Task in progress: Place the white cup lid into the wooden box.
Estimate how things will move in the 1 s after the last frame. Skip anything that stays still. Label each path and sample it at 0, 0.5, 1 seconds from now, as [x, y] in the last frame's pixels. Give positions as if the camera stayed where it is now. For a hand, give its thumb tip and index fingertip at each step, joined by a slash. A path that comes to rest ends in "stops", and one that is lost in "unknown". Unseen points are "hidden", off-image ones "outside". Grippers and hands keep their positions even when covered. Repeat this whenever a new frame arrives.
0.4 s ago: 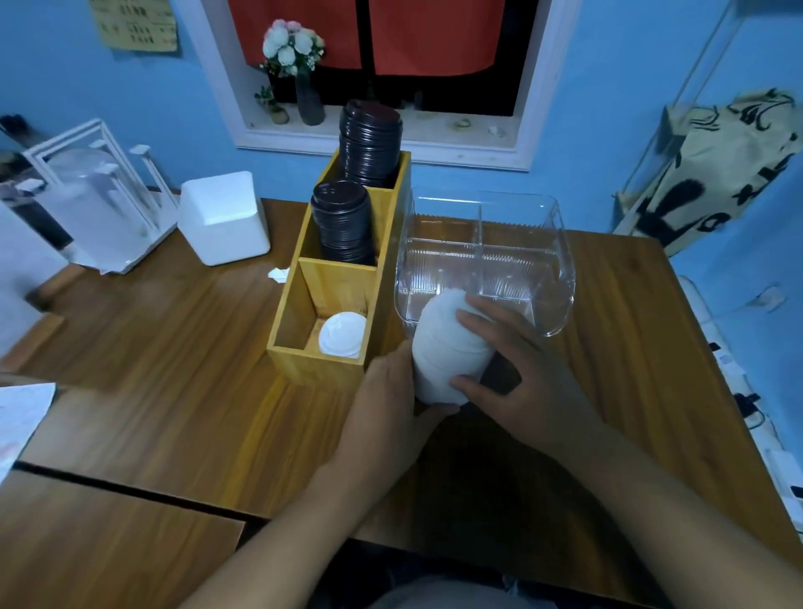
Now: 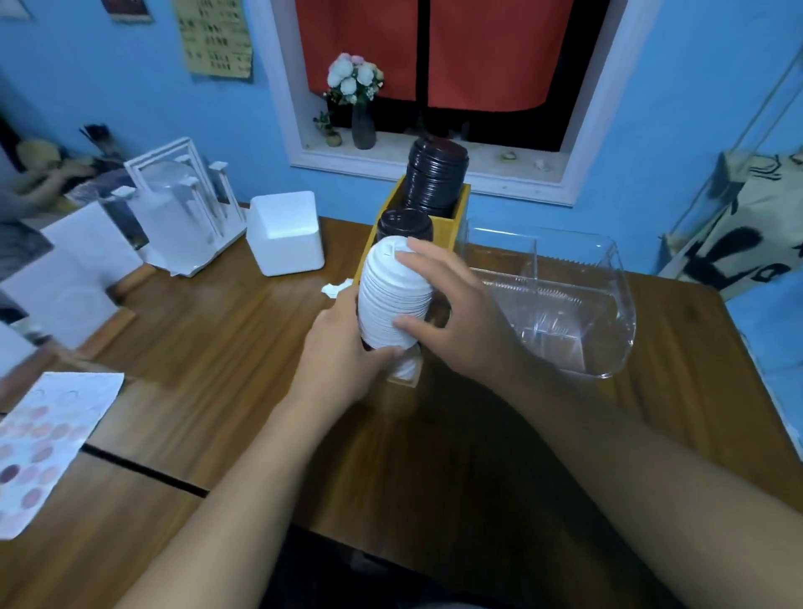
stack of white cup lids: [393, 293] [390, 313] [389, 321]
right hand: [399, 318]/[404, 252] [392, 344]/[387, 291] [397, 336]/[384, 308]

